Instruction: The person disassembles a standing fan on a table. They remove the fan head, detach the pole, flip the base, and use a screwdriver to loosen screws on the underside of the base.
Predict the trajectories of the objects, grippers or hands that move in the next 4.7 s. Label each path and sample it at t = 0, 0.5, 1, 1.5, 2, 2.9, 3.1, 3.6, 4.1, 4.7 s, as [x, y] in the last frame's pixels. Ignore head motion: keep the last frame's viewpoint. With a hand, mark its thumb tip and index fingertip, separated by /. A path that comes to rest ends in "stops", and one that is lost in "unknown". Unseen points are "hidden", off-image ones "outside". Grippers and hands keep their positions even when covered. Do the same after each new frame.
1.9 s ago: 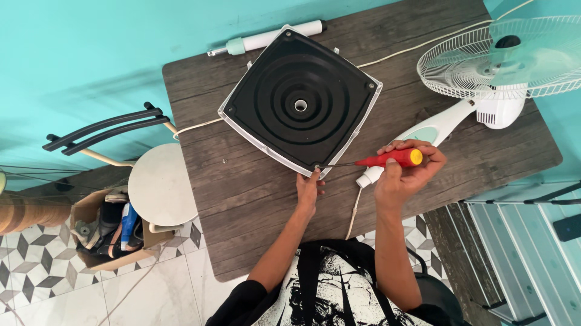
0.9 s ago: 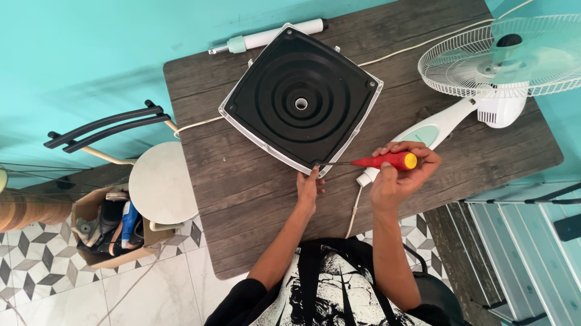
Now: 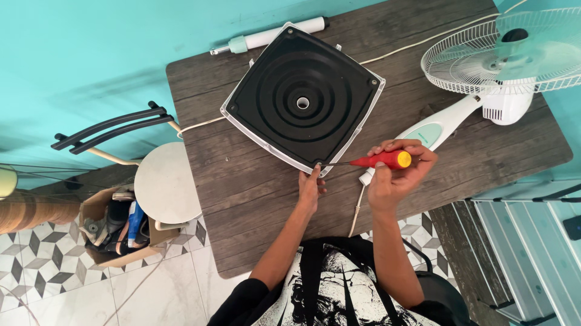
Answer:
red screwdriver with yellow cap: [379, 160] [378, 160] [379, 161] [375, 163] [360, 165] [345, 167] [344, 163] [353, 164] [342, 166] [346, 173]
right hand: [383, 160]/[407, 152] [384, 159]/[407, 149] [384, 161]/[409, 152] [376, 164]/[399, 152] [338, 158]/[357, 158] [326, 171]/[356, 153] [333, 174]/[347, 150] [341, 161]/[347, 136] [331, 175]/[352, 152] [329, 165]/[344, 158]

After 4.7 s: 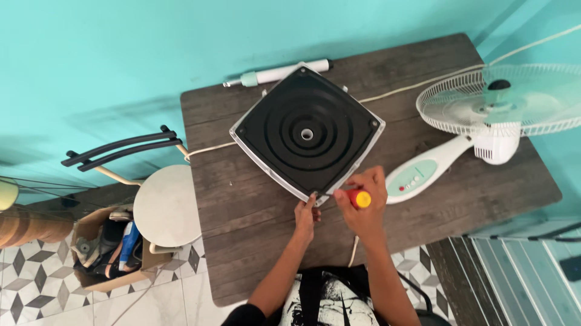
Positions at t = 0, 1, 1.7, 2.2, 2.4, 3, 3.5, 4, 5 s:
red screwdriver with yellow cap: [351, 197] [337, 198] [344, 198] [336, 188] [337, 188] [337, 191] [332, 196] [336, 190] [323, 199]
square black and white fan base: [307, 133] [312, 135] stops
right hand: [335, 189]/[350, 184] [314, 194]/[335, 174] [324, 191]/[330, 189] [321, 192]/[344, 173] [326, 192]/[336, 168] [322, 199]/[341, 176] [319, 199]/[328, 173] [317, 189]/[340, 180] [307, 206]/[327, 186]

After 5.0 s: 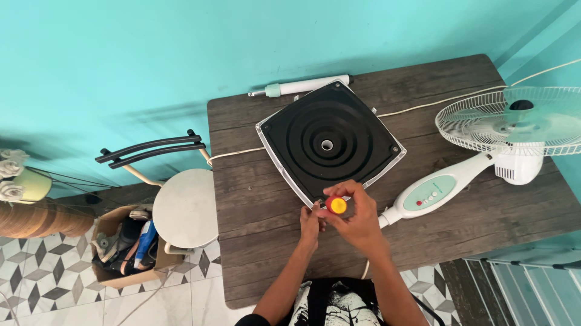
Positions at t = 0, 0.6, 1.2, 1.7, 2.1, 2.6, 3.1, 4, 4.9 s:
red screwdriver with yellow cap: [333, 206] [347, 203] [359, 196] [352, 201] [360, 203] [357, 197] [362, 205] stops
left hand: [316, 201]/[316, 206] [315, 202]/[316, 206] [315, 201]/[315, 207] [314, 201]/[314, 206] [315, 199]/[315, 206] [314, 200]/[294, 193] [322, 206]/[319, 195] stops
right hand: [317, 212]/[338, 194] [330, 201]/[342, 193] [352, 197]/[359, 187] [332, 198]/[352, 187] [347, 193]/[360, 189] [342, 193]/[362, 182] [347, 197]/[353, 193] [347, 194]/[356, 181] [352, 194]/[356, 182]

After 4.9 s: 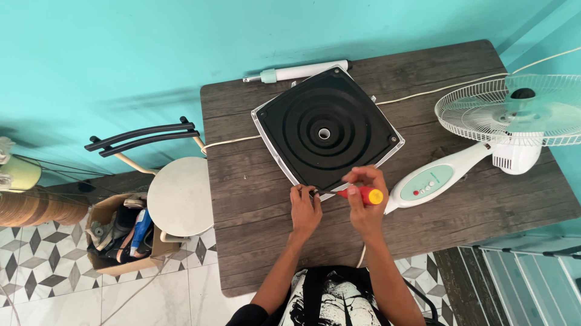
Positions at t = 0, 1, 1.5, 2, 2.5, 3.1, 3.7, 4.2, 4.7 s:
red screwdriver with yellow cap: [360, 195] [366, 193] [367, 190] [365, 190] [355, 190] [362, 188] [363, 194] [371, 200] [387, 197]
left hand: [317, 196]/[314, 188] [317, 196]/[313, 189] [315, 198]/[314, 191] [316, 196]/[318, 189] [317, 197]/[317, 190] [317, 197]/[316, 190] [317, 195]/[315, 191] [313, 190]/[311, 187] [308, 183]/[307, 181]
right hand: [351, 187]/[355, 174] [367, 183]/[370, 178] [371, 174]/[375, 177] [367, 175]/[372, 179] [346, 180]/[361, 174] [361, 174]/[374, 171] [367, 177]/[388, 170] [382, 187]/[403, 184] [409, 181]/[423, 185]

